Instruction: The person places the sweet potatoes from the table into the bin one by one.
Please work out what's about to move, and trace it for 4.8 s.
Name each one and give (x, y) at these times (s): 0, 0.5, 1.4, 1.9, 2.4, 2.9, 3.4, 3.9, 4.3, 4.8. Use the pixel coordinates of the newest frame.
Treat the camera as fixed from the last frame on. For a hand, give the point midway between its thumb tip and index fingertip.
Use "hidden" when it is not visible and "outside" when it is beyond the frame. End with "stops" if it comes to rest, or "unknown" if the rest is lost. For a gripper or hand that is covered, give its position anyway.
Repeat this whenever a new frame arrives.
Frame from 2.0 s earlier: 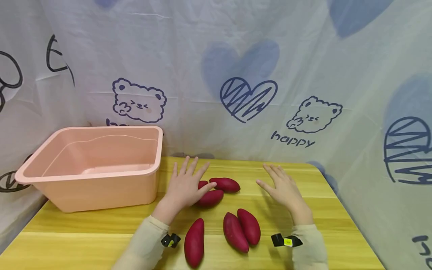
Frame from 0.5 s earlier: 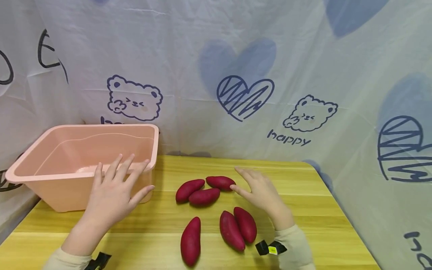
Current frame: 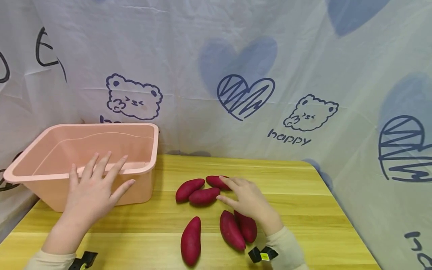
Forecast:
purple-red sweet potato: (191, 241) (191, 241) (191, 241) (190, 244) (189, 244) (189, 244) (189, 244) (189, 243) (188, 241) (188, 229)
right hand: (217, 184) (203, 198) (186, 234) (184, 243) (183, 244) (186, 238) (186, 238) (185, 239) (183, 237) (182, 225)

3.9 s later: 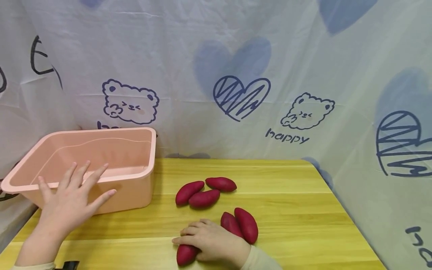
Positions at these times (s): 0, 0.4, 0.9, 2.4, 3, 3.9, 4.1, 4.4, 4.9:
purple-red sweet potato: (189, 246) (188, 244) (187, 232) (179, 181) (166, 165) (133, 146) (127, 146) (119, 149) (119, 151)
right hand: (185, 242) (183, 240) (182, 228) (174, 179) (162, 163) (133, 143) (127, 143) (122, 145) (120, 148)

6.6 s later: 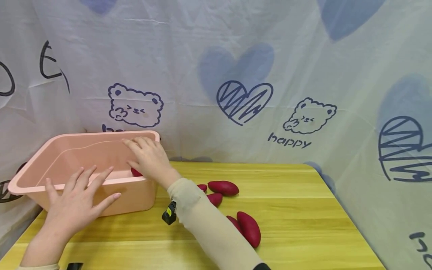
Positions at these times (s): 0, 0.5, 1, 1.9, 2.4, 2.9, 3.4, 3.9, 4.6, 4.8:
right hand: (129, 149) (135, 150) (145, 153) (173, 164) (189, 171) (206, 177) (223, 189) (236, 201) (240, 210) (241, 211)

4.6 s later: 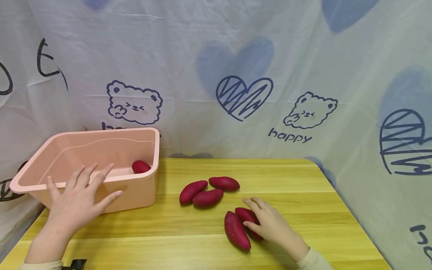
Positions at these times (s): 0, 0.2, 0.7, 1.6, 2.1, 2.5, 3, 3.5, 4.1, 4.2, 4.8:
purple-red sweet potato: (250, 222) (250, 219) (249, 219) (250, 217) (253, 212) (256, 206) (256, 203) (249, 199) (231, 194) (228, 192) (210, 186)
right hand: (241, 206) (241, 207) (242, 210) (243, 210) (247, 204) (249, 200) (250, 198) (243, 193) (227, 189) (224, 187) (207, 182)

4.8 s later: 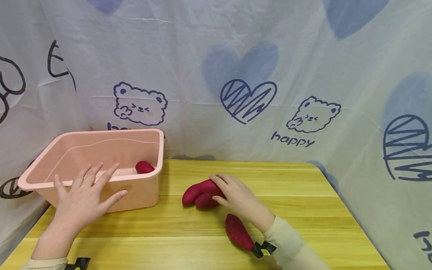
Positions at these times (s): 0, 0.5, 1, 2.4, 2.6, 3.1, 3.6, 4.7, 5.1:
purple-red sweet potato: (214, 188) (198, 182) (185, 176) (152, 153) (149, 149) (141, 143) (136, 144) (131, 148) (135, 158)
right hand: (210, 184) (196, 179) (184, 172) (154, 150) (150, 146) (145, 141) (139, 142) (134, 146) (134, 146)

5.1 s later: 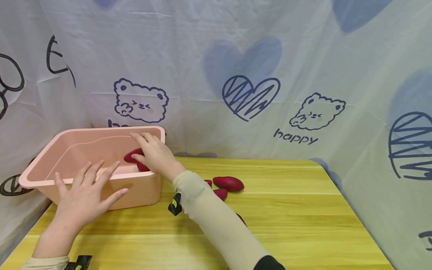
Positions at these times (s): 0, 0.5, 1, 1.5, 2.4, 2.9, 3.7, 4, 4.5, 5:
right hand: (135, 144) (136, 144) (136, 144) (138, 146) (158, 150) unknown

